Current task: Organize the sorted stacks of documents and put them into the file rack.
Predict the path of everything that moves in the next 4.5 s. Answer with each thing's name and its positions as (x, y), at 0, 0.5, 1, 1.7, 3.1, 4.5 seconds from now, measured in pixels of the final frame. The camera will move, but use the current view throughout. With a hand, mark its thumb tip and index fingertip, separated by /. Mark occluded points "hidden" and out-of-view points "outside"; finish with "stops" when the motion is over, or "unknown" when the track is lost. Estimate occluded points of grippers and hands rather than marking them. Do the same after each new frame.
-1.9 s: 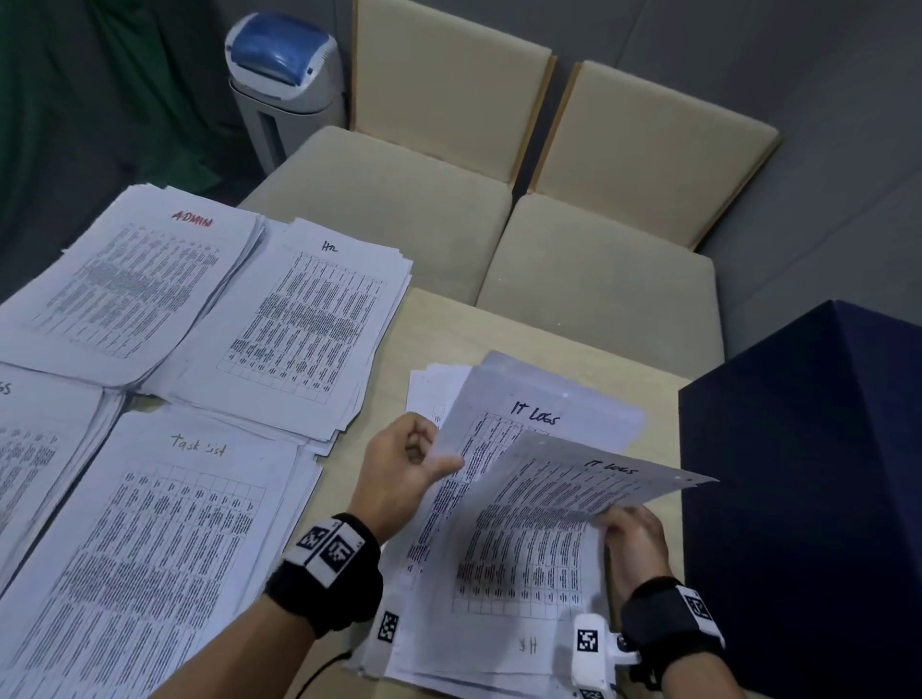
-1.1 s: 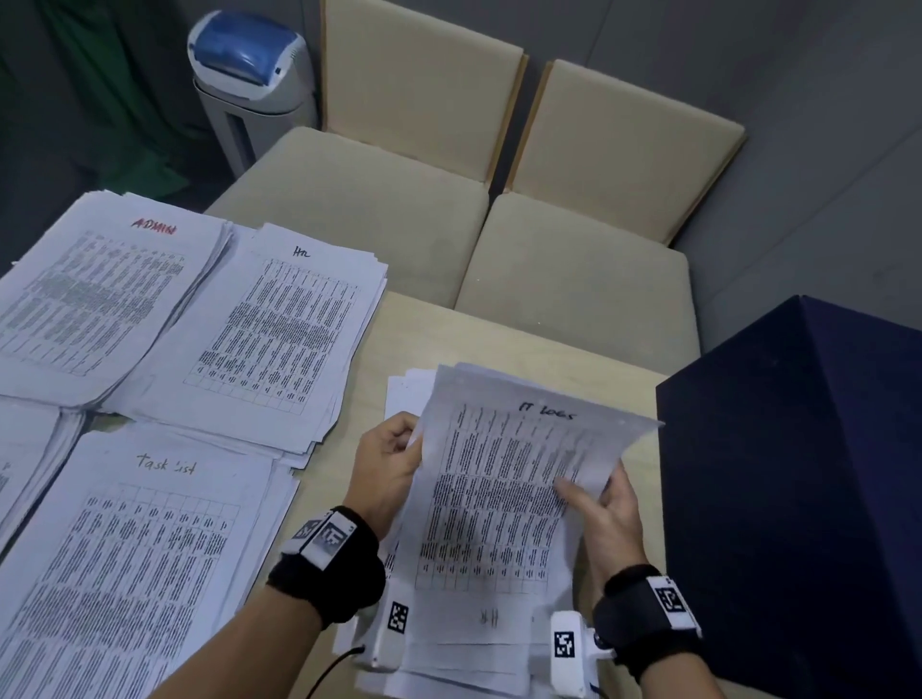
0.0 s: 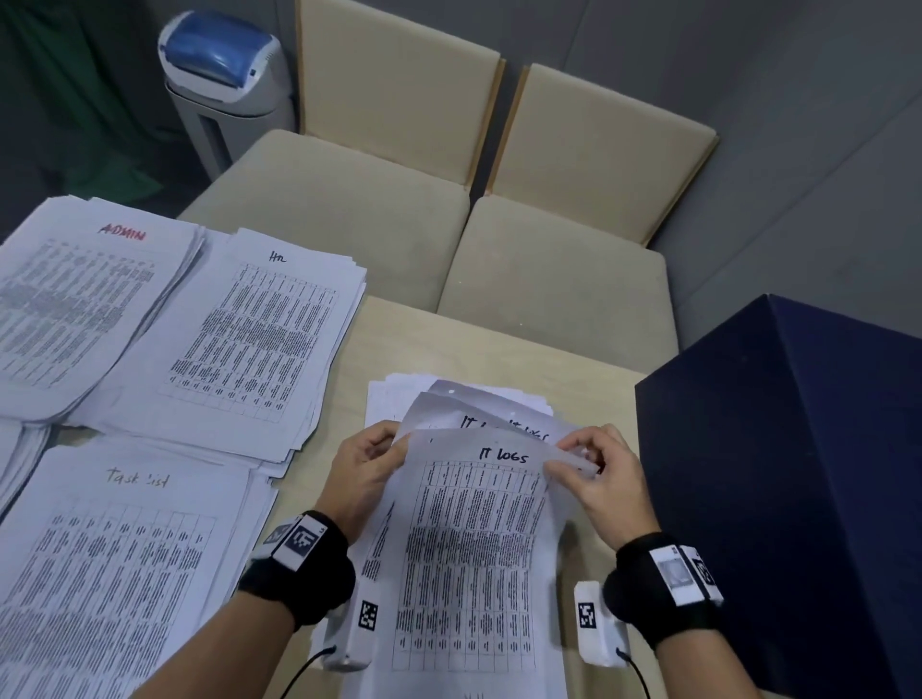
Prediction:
bunch of IT Logs sheets: (468, 555) (475, 573) (478, 584) (500, 554) (488, 565) (535, 412)
left hand: (413, 437)/(424, 436) (413, 448)/(417, 454) (428, 480)/(421, 453) (394, 465)/(396, 450) (403, 434)/(371, 434) (453, 426)/(452, 412)
right hand: (548, 465)/(559, 451) (546, 506)/(554, 489) (535, 559)/(537, 543) (576, 524)/(576, 505) (555, 531)/(564, 526) (582, 447)/(581, 440)

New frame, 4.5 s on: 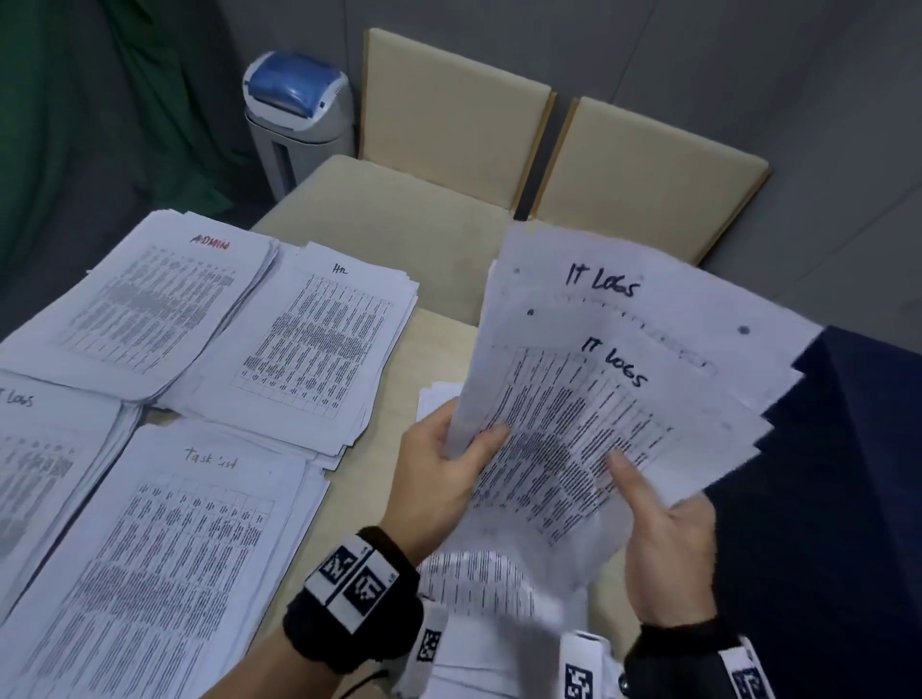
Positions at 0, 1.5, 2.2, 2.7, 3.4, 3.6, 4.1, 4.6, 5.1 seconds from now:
bunch of IT Logs sheets: (576, 425) outside (13, 519) outside stops
bunch of Task List sheets: hidden (478, 517) (478, 517) (478, 517) (514, 537) (528, 538) (509, 553) (535, 537) (540, 548)
left hand: (503, 427)/(503, 413) outside outside (390, 493)/(381, 492) (423, 492)/(410, 491) (446, 491)/(435, 482) (445, 485)/(431, 473) (435, 475)/(427, 488) (466, 480)/(447, 481)
right hand: (626, 455)/(625, 450) (460, 594)/(468, 586) (466, 580)/(471, 588) (525, 539)/(565, 538) (571, 545)/(603, 584) (588, 552)/(598, 555) (587, 603)/(590, 566) (597, 554)/(604, 543) (600, 553)/(601, 539)

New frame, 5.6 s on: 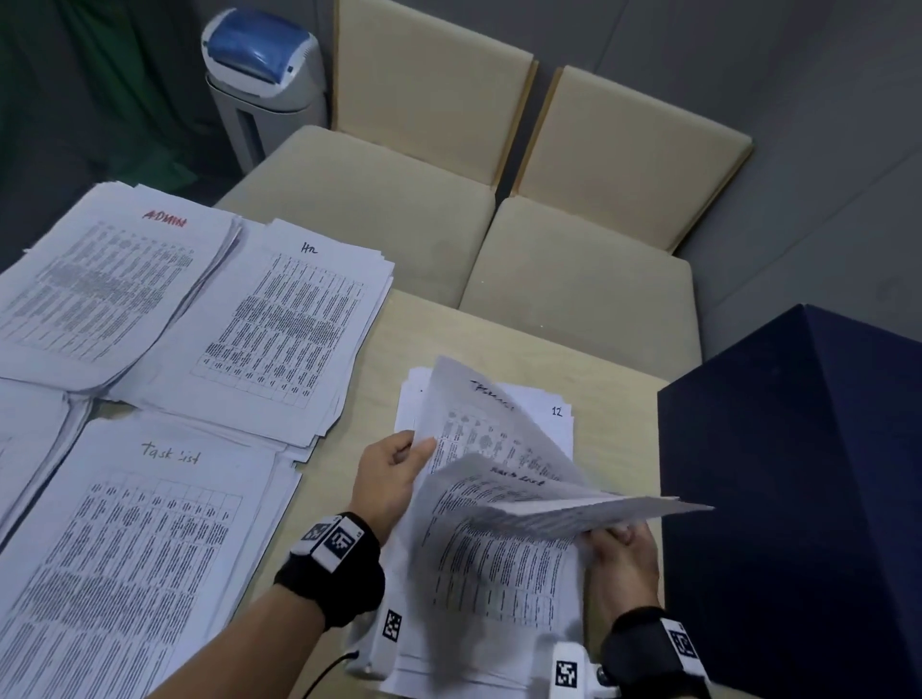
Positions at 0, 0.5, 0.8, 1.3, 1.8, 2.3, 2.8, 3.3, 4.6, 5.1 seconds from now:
bunch of Task List sheets: (511, 526) (532, 475) (564, 447) (411, 441) (157, 574) (114, 578) stops
bunch of Admin sheets: hidden hidden hidden hidden (473, 477) (473, 477) (474, 482) (542, 485) (513, 527) (504, 535)
left hand: (438, 438)/(430, 469) (489, 463)/(475, 435) (496, 439)/(462, 421) (292, 498)/(290, 497) outside (286, 504)/(276, 484) (420, 489)/(406, 490) (413, 481)/(406, 482) (483, 448)/(447, 478) (441, 427)/(426, 473)
right hand: (579, 536)/(589, 512) (586, 488)/(591, 466) (581, 501)/(592, 485) (511, 518)/(497, 521) (510, 560)/(521, 551) (521, 554)/(547, 554) (538, 517)/(566, 516) (620, 532)/(614, 531) (598, 533)/(597, 510) (606, 526)/(615, 529)

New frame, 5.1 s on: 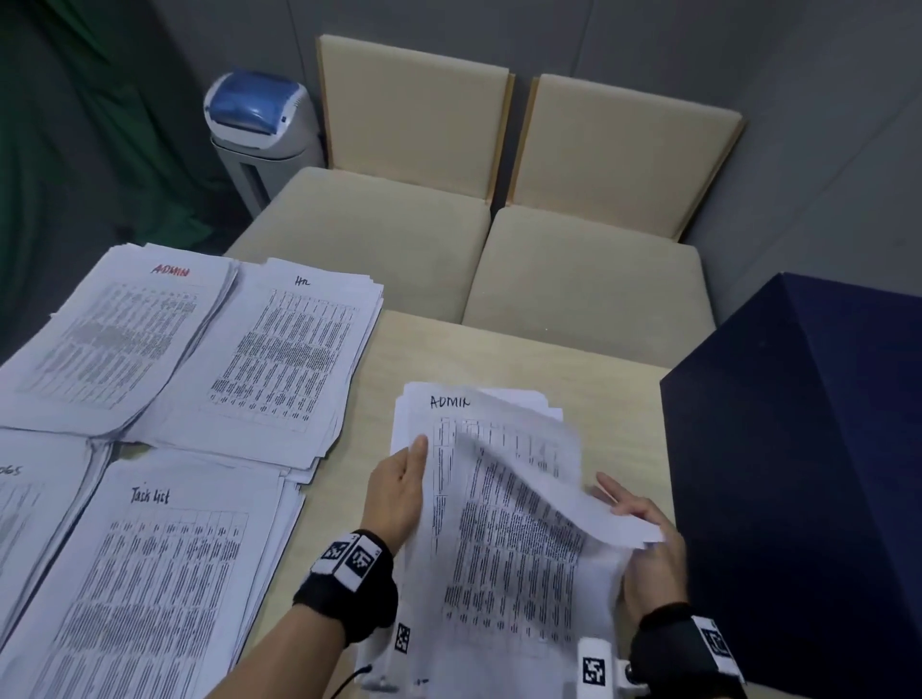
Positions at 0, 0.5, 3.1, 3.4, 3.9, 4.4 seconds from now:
bunch of Admin sheets: (511, 540) (498, 565) (122, 331) stops
bunch of IT Logs sheets: hidden (459, 449) (459, 449) (459, 449) (511, 533) (474, 556)
left hand: (426, 436)/(415, 482) (436, 464)/(451, 481) unknown
right hand: (605, 520)/(612, 523) (565, 539)/(573, 513) unknown

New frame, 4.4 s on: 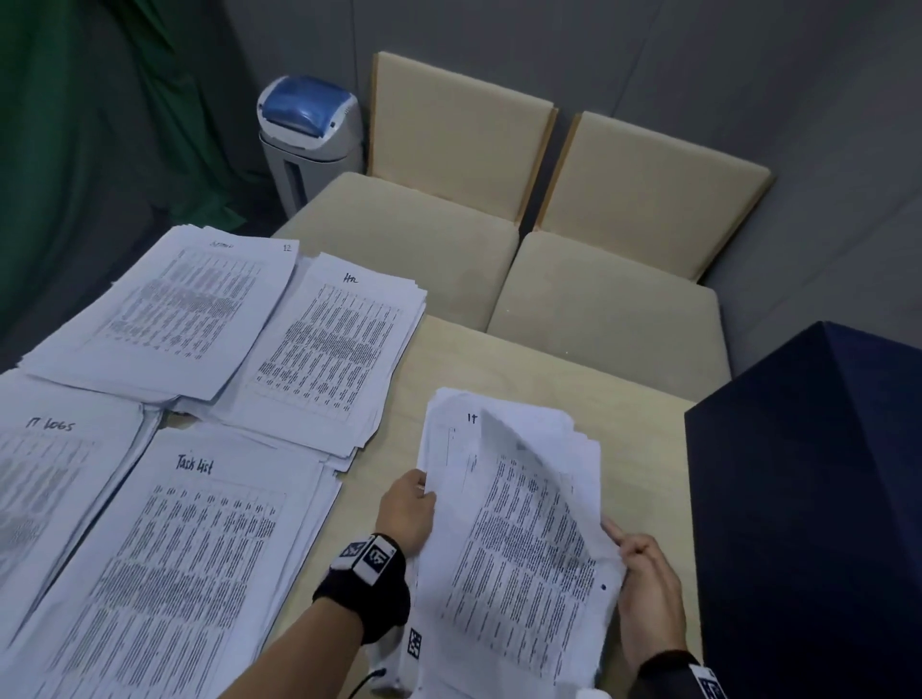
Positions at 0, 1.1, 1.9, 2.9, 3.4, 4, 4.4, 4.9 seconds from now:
bunch of IT Logs sheets: (519, 555) (512, 560) (538, 451) (53, 545) (16, 543) (29, 514) stops
bunch of Task List sheets: hidden hidden (473, 549) (473, 549) (473, 549) (473, 549) (473, 549) (530, 552)
left hand: (427, 496)/(429, 497) (463, 436)/(487, 452) (482, 448)/(478, 427) outside outside (172, 462)/(167, 474) (433, 513)/(405, 498) (443, 508)/(415, 496)
right hand: (620, 559)/(624, 564) (573, 548)/(571, 522) (564, 493)/(575, 468) (502, 608)/(505, 594) (461, 638)/(463, 644) (510, 585)/(518, 585) (549, 545)/(577, 542) (590, 550)/(583, 531)

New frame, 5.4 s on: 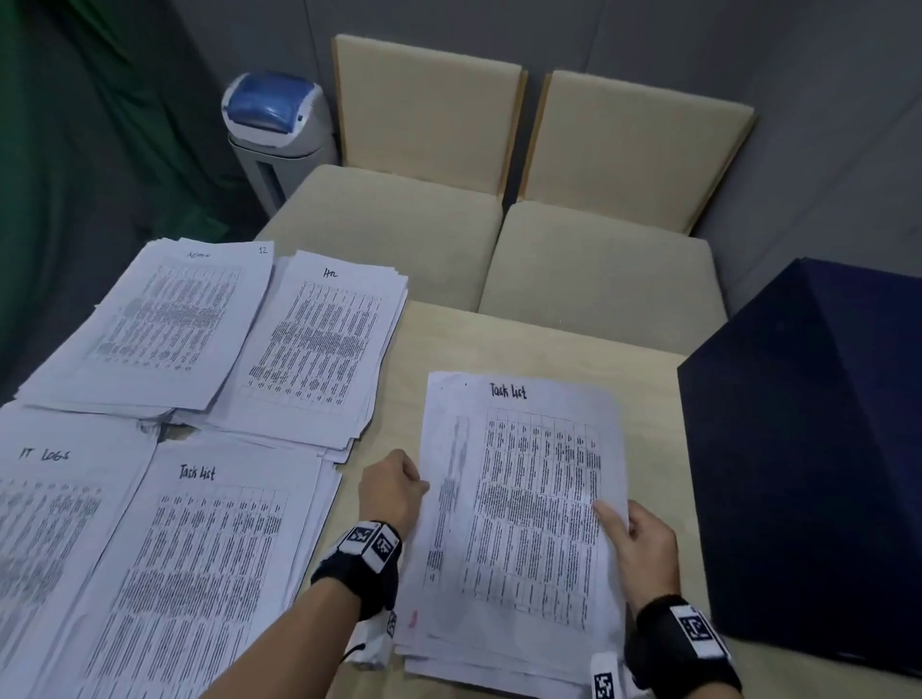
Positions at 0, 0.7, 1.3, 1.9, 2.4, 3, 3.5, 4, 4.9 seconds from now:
bunch of Task List sheets: (530, 512) (519, 523) (525, 512) (517, 519) (532, 553) (534, 536) (530, 537) (531, 534) (535, 547)
left hand: (424, 484)/(412, 481) (423, 466)/(418, 458) (444, 464)/(448, 453) (434, 446)/(422, 447) (423, 440)/(419, 447) (446, 458)/(439, 448) (416, 455)/(401, 459) (436, 444)/(424, 457) (455, 465)/(427, 451)
right hand: (598, 501)/(607, 528) (580, 523)/(589, 486) (590, 520)/(586, 504) (576, 509)/(579, 528) (581, 513)/(574, 512) (604, 525)/(609, 510) (599, 528)/(597, 521) (605, 534)/(606, 522) (620, 508)/(613, 487)

